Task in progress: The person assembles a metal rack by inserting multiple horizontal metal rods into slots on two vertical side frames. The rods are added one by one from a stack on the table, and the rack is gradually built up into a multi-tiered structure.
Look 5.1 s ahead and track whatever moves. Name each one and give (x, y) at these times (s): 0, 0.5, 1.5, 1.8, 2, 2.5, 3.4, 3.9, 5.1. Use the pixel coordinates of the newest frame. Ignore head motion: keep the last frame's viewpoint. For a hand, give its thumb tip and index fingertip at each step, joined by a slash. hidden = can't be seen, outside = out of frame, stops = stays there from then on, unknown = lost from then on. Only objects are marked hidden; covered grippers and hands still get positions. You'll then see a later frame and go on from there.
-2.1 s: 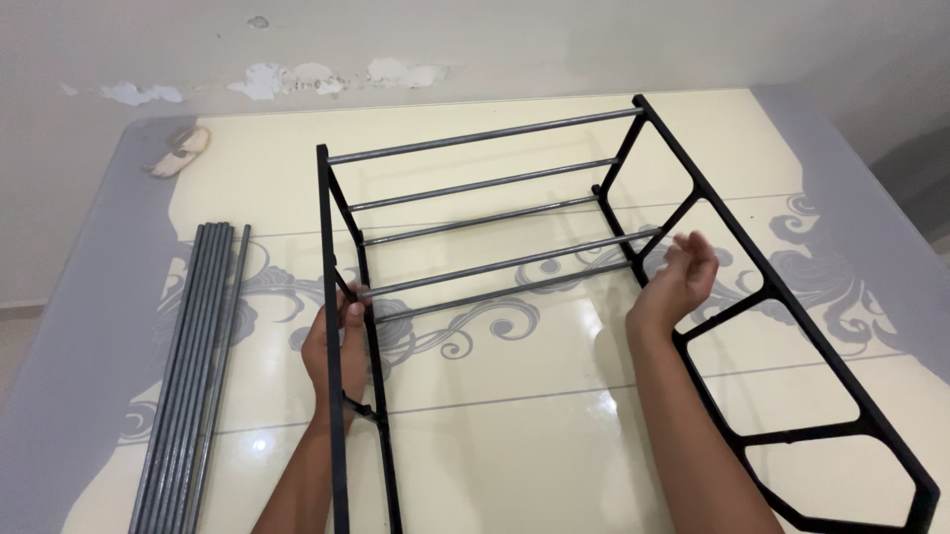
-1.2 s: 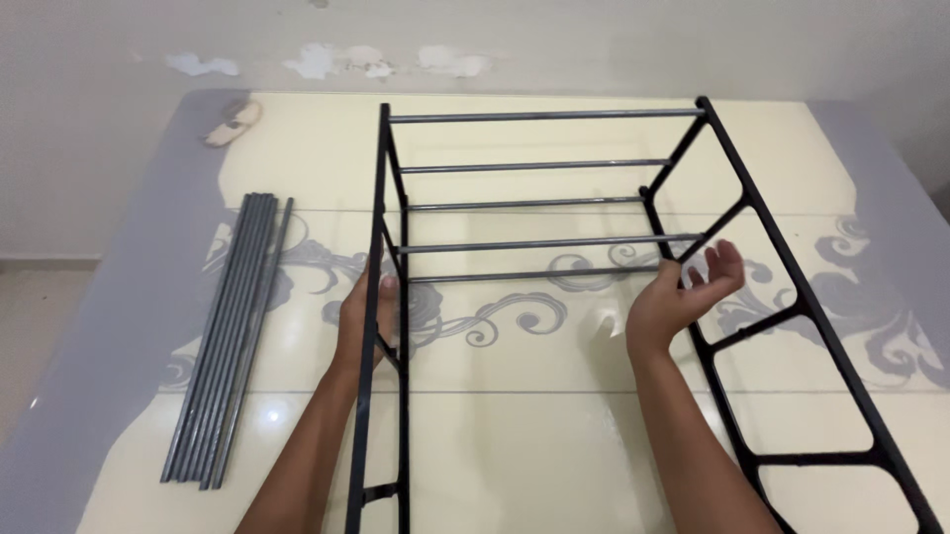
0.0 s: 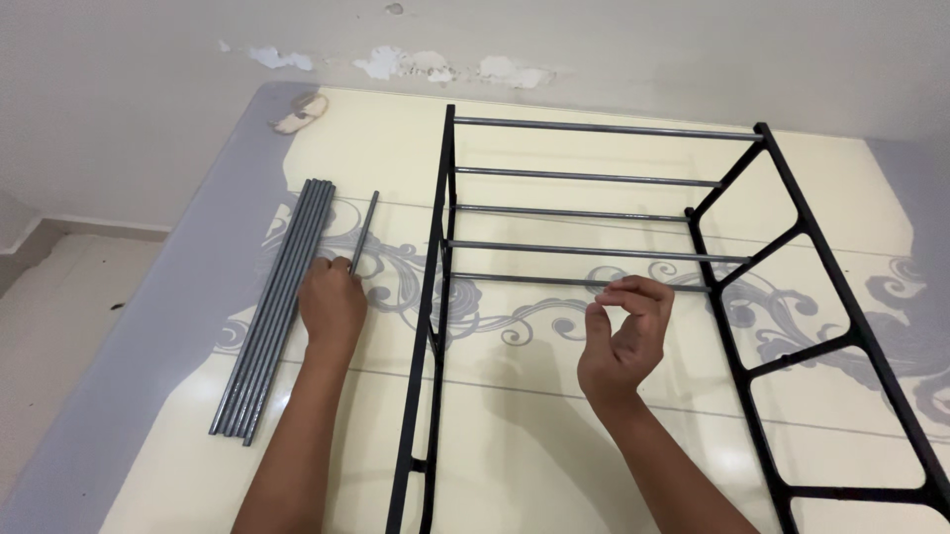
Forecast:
gray metal rod: (343, 304) (330, 283) (490, 281) (496, 332) (599, 269) (662, 203) (647, 214) (643, 217) (626, 213)
left hand: (351, 277)/(346, 265) (323, 235)/(333, 227) (373, 253)/(448, 300) (438, 325)/(482, 327) (453, 297)/(461, 256) (454, 279)/(436, 212) (437, 282)/(436, 205) (424, 284)/(426, 208) (427, 279)/(423, 204)
right hand: (592, 303)/(601, 299) (590, 302)/(602, 296) (601, 338)/(570, 256) (633, 307)/(567, 338) (726, 257)/(664, 273) (756, 199)/(693, 207) (726, 205)/(672, 220) (716, 202)/(668, 225) (706, 194)/(682, 211)

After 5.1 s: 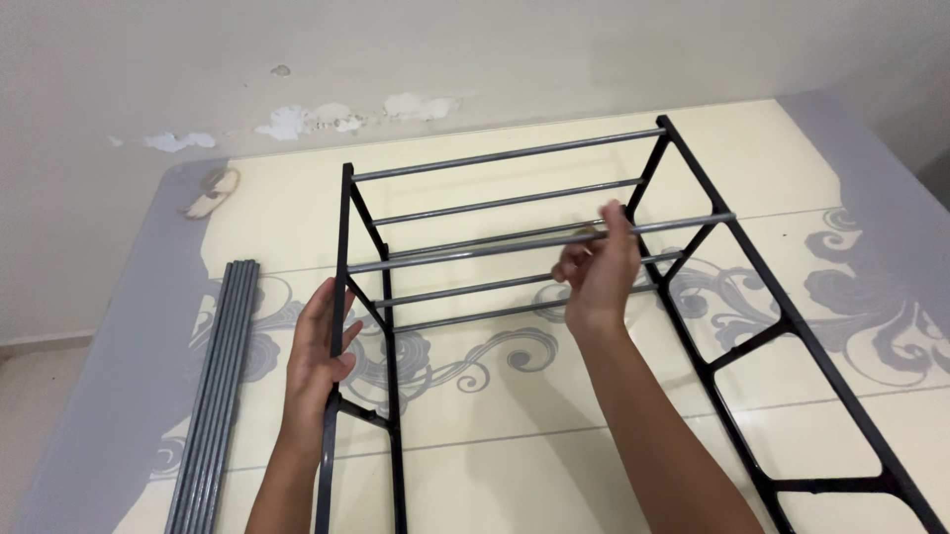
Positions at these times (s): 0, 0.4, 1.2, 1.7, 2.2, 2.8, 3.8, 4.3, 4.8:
left hand: (348, 362)/(332, 280) (348, 357)/(333, 283) (347, 358)/(332, 286) (347, 358)/(333, 285) (348, 358)/(332, 285) (349, 358)/(334, 285) (352, 360)/(331, 278) (302, 328)/(333, 277) (368, 333)/(368, 298)
right hand: (616, 202)/(602, 222) (745, 238)/(725, 249) (711, 212)/(727, 207) (728, 230)/(738, 216) (726, 247)/(710, 230) (706, 219)/(699, 205) (695, 240)/(721, 193) (683, 243)/(724, 195) (682, 258)/(708, 221)

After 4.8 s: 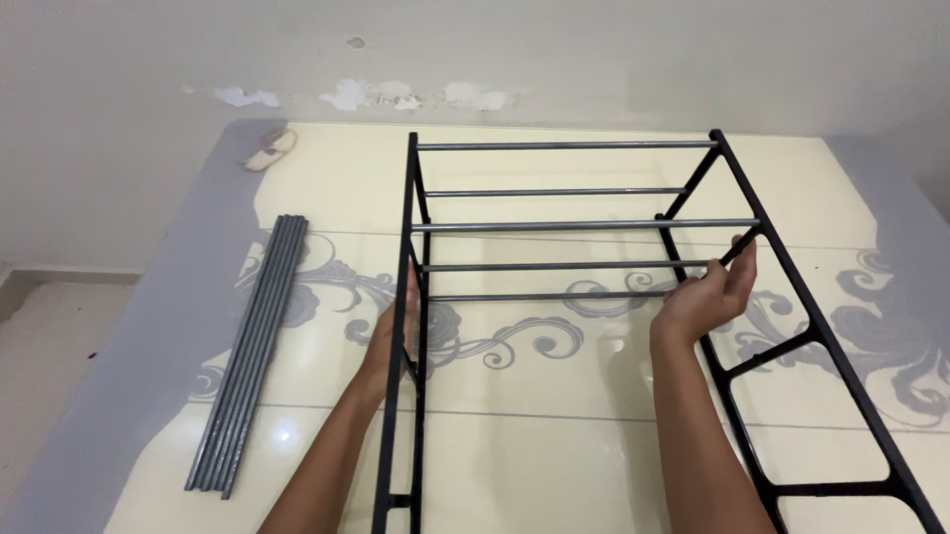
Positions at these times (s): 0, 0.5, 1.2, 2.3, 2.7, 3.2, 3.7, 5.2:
black-framed metal rack: (586, 326) (593, 327) (573, 324) (574, 327) (578, 313) (578, 303) (582, 317) (587, 330)
left hand: (412, 292)/(412, 261) (433, 311)/(432, 296) (419, 295)/(422, 293) (386, 190)/(392, 184) (402, 188)/(407, 177) (404, 198)/(408, 169) (371, 199)/(390, 183) (321, 344)/(307, 314)
right hand: (718, 267)/(749, 235) (718, 283)/(701, 281) (727, 274)/(707, 255) (752, 242)/(734, 229) (753, 184)/(734, 177) (753, 169)/(706, 158) (792, 216)/(756, 197) (524, 374)/(529, 375)

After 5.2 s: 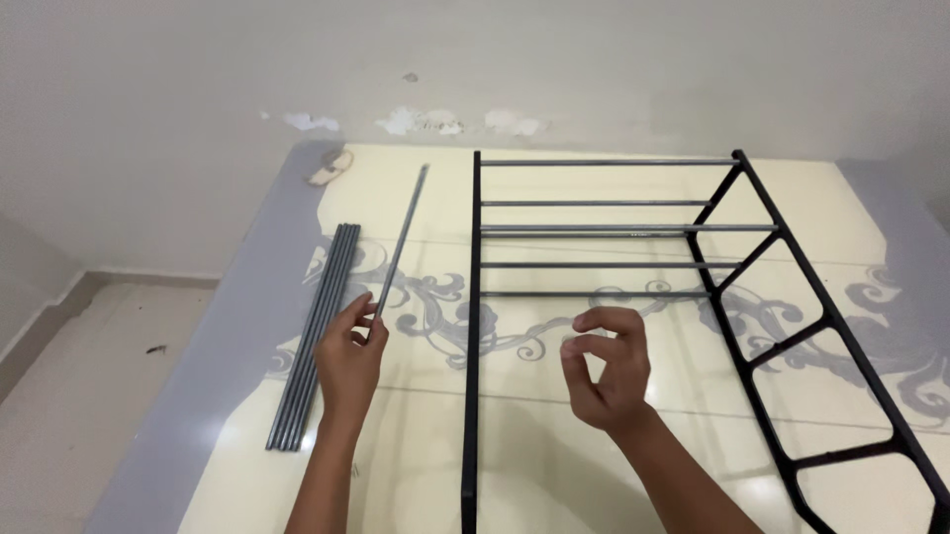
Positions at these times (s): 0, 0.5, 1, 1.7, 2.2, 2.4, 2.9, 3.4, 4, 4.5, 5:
gray metal rod: (382, 304) (524, 351) (636, 305) (614, 364) (607, 362) (606, 361) (605, 362) (617, 353) stops
left hand: (380, 323)/(369, 296) (520, 375)/(538, 345) (469, 332)/(460, 301) (462, 379)/(467, 360) (463, 380)/(467, 363) (465, 380)/(467, 363) (468, 375)/(464, 373) (474, 397)/(485, 384) (569, 374)/(578, 351) (567, 370)/(578, 362) (564, 370)/(579, 362)
right hand: (567, 345)/(574, 342) (554, 354)/(545, 336) (647, 314)/(660, 307) (608, 372)/(601, 362) (605, 371)/(597, 362) (602, 371)/(595, 360) (595, 368)/(591, 361) (797, 494)/(784, 469) (754, 395)/(767, 369) (758, 377)/(762, 361) (755, 378)/(762, 366)

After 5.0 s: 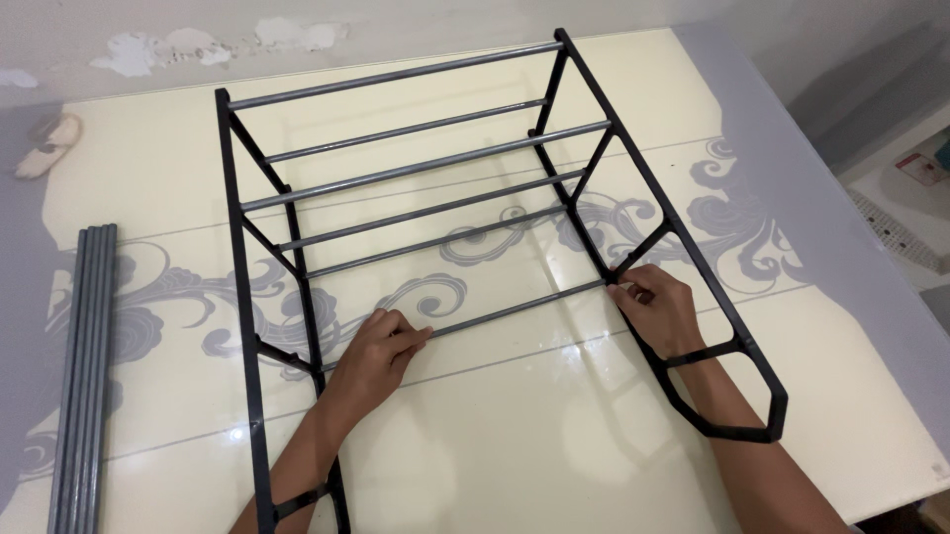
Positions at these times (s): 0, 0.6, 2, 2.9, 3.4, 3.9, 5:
gray metal rod: hidden hidden hidden (83, 402) (168, 399) (203, 338) (450, 300)
left hand: (419, 344)/(432, 332) (422, 345)/(433, 332) (299, 385)/(291, 372) (172, 422)/(95, 415) (176, 432)/(155, 412) (134, 447)/(120, 423) (237, 376)/(233, 354)
right hand: (612, 290)/(617, 275) (612, 290)/(616, 281) (605, 300)/(606, 288) (617, 400)/(607, 380) (415, 406)/(403, 397) (391, 407)/(369, 399) (416, 317)/(426, 310)

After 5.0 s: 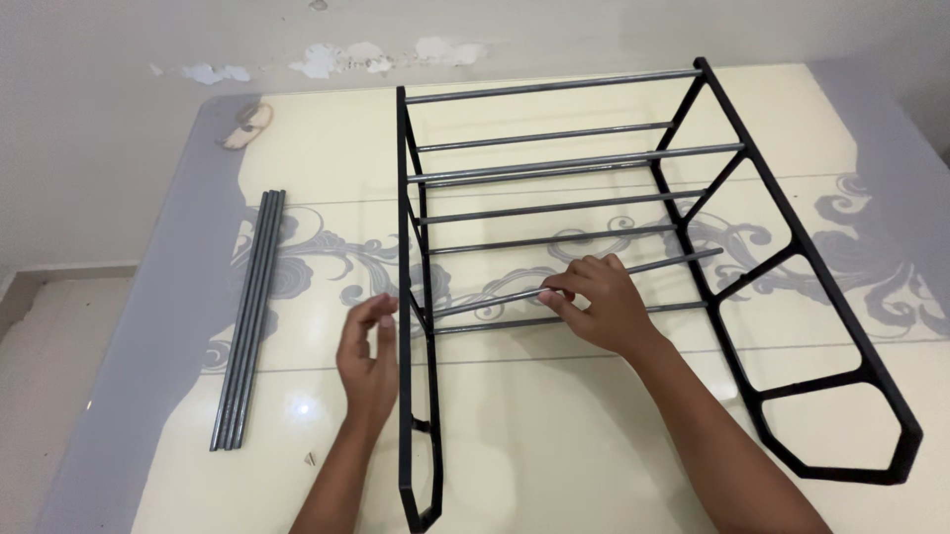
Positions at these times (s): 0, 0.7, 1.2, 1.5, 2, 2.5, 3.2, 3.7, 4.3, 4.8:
gray metal rod: (576, 283) (572, 286) (578, 287) (589, 289) stops
left hand: (388, 316)/(387, 298) (427, 318)/(425, 303) (427, 319)/(424, 305) (428, 321)/(429, 313) (423, 328)/(413, 312) (470, 337)/(499, 311) (494, 307)/(515, 274) stops
right hand: (541, 295)/(549, 291) (538, 298)/(543, 293) (537, 297)/(541, 291) (536, 302)/(538, 292) (574, 303)/(570, 276) outside (747, 280)/(744, 265) (761, 283)/(750, 264) (761, 283)/(750, 264) (745, 286)/(746, 275)

